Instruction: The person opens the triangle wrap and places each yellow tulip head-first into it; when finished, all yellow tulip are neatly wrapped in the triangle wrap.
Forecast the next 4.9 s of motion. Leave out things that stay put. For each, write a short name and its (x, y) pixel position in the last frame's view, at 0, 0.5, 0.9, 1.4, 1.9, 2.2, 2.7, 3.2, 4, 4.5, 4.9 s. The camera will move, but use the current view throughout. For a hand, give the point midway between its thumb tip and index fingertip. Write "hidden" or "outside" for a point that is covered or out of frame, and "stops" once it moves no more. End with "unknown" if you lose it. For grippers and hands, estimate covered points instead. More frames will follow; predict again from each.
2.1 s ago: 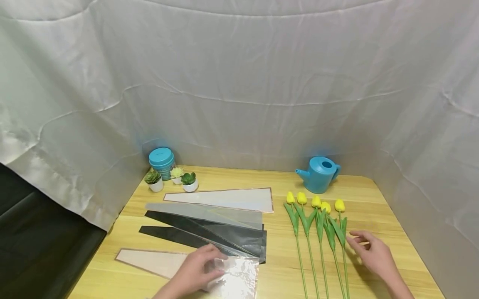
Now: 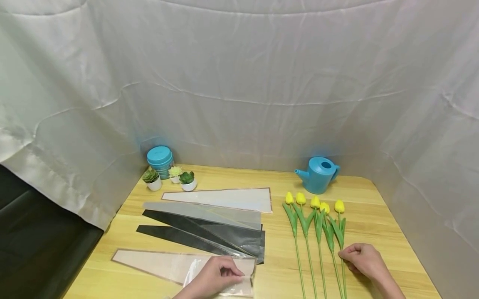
pale pink triangular flower sleeve: (190, 269) (190, 269) (190, 269) (190, 269) (189, 269) (189, 269) (189, 269) (188, 271) (191, 272) (198, 270) (201, 271)
yellow tulip: (342, 244) (342, 244) (342, 244) (344, 245) (350, 236) (354, 230) (352, 236) (336, 247) (312, 252) (289, 254) (276, 256)
right hand: (341, 255) (341, 254) (341, 255) (344, 255) (348, 241) (350, 234) (346, 239) (326, 247) (303, 252) (282, 256) (271, 259)

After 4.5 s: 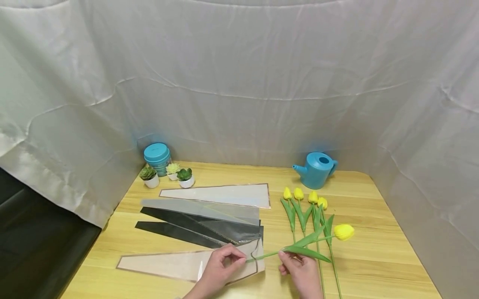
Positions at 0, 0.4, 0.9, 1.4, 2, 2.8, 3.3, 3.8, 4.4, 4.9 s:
pale pink triangular flower sleeve: (195, 266) (199, 267) (195, 268) (194, 268) (195, 268) (196, 267) (198, 267) (200, 266) (202, 265) (205, 264)
yellow tulip: (287, 249) (274, 252) (269, 252) (270, 256) (270, 257) (271, 254) (265, 254) (260, 254) (250, 257) (243, 258)
left hand: (246, 259) (251, 257) (251, 256) (252, 257) (252, 257) (252, 258) (253, 258) (256, 257) (258, 256) (259, 255)
right hand: (280, 251) (269, 254) (268, 256) (312, 237) (304, 245) (306, 246) (302, 245) (294, 246) (283, 248) (277, 250)

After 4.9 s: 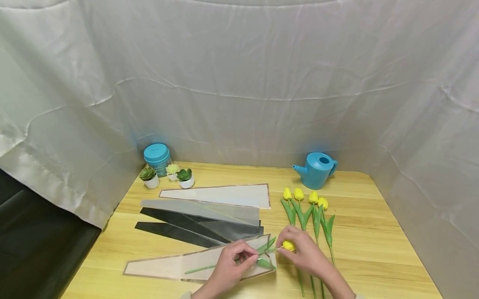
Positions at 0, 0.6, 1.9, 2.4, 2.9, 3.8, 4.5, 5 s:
yellow tulip: (243, 258) (237, 260) (240, 257) (238, 257) (231, 257) (221, 260) (216, 261) (215, 262)
right hand: (277, 251) (272, 251) (284, 239) (281, 240) (276, 242) (271, 248) (267, 251) (265, 252)

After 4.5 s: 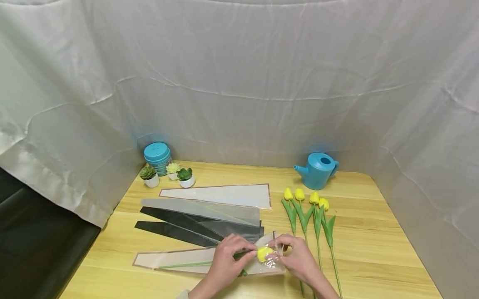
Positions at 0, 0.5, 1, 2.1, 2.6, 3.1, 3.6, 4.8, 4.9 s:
yellow tulip: (216, 262) (215, 262) (206, 266) (210, 268) stops
left hand: (259, 251) (259, 252) (252, 259) (245, 242) (250, 237) (255, 237) (255, 236) (251, 229) (251, 228)
right hand: (267, 252) (266, 253) (270, 251) (316, 236) (335, 240) (336, 248) (333, 249) stops

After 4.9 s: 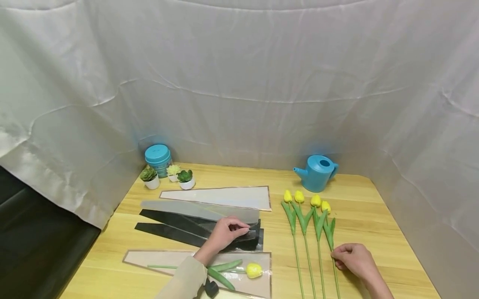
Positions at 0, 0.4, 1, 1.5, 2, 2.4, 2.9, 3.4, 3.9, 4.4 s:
yellow tulip: (332, 247) (336, 244) (340, 233) (337, 224) (332, 216) (333, 214) (318, 209) (301, 210) (284, 212) (273, 215)
left hand: (251, 230) (249, 228) (248, 221) (248, 218) (249, 218) (250, 219) (252, 221) (253, 221) (256, 219) (260, 218)
right hand: (334, 254) (338, 251) (341, 236) (334, 226) (329, 220) (328, 216) (314, 211) (297, 213) (280, 215) (271, 217)

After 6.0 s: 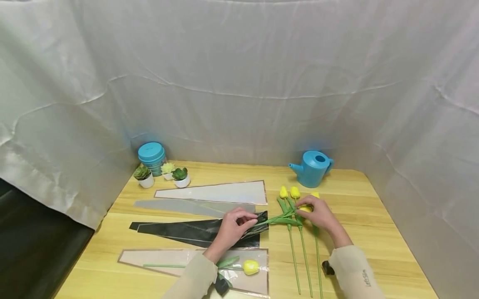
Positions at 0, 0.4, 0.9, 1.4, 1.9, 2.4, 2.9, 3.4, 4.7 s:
yellow tulip: (269, 221) (268, 220) (267, 218) (262, 216) (256, 216) (250, 216) (244, 218) (240, 218) (234, 218)
right hand: (297, 209) (296, 214) (298, 212) (293, 210) (285, 210) (277, 211) (271, 212) (267, 213) (275, 206)

